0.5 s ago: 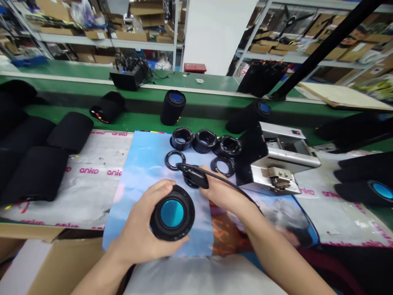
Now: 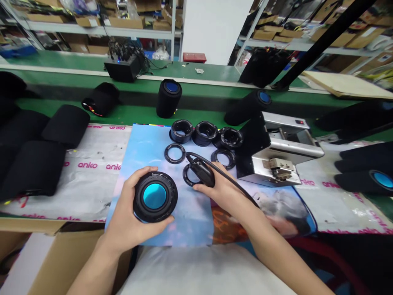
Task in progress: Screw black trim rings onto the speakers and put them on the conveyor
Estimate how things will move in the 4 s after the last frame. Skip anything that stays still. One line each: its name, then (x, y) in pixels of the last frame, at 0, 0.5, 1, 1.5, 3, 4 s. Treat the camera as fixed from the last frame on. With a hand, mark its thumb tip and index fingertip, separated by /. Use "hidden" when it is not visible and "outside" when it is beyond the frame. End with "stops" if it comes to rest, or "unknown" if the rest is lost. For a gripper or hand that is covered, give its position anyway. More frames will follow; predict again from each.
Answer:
black cylindrical speaker with blue end: (155, 197) (156, 196) (156, 194) (155, 192) (194, 181) (190, 184)
black corded electric screwdriver: (203, 172) (233, 166) (199, 170) (204, 172) (227, 164) (220, 177)
black trim ring: (193, 175) (193, 175) (193, 175) (195, 172) (176, 187) (171, 189)
left hand: (169, 209)/(150, 169) (170, 210)/(152, 169) (172, 210)/(152, 170) (172, 208)/(152, 168) (213, 211)/(182, 152) (212, 215)/(185, 152)
right hand: (196, 183)/(198, 170) (215, 175)/(221, 165) (198, 183)/(193, 167) (203, 185)/(198, 165) (211, 188)/(220, 169) (195, 197)/(192, 169)

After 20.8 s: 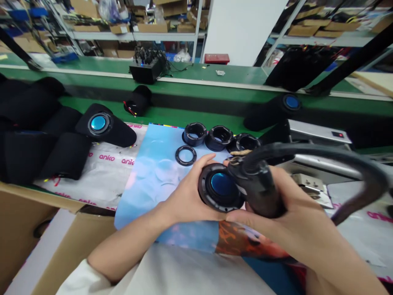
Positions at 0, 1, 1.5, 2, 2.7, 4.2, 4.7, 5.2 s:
black cylindrical speaker with blue end: (222, 188) (224, 185) (220, 183) (216, 183) (209, 188) (256, 196) stops
black corded electric screwdriver: (259, 188) (259, 181) (256, 183) (251, 185) outside hidden hidden hidden
black trim ring: (221, 187) (225, 185) (220, 183) (214, 181) (204, 188) (246, 193) (249, 194) (250, 194)
left hand: (237, 226)/(216, 154) (241, 224)/(221, 154) (238, 219)/(217, 152) (236, 216)/(215, 153) (235, 216)/(218, 163) (290, 231)/(280, 175) (287, 230)/(276, 173) (294, 235)/(277, 174)
right hand: (227, 205)/(236, 173) (227, 196)/(244, 173) (223, 196)/(238, 169) (221, 195)/(236, 165) (351, 212)/(351, 198) unknown

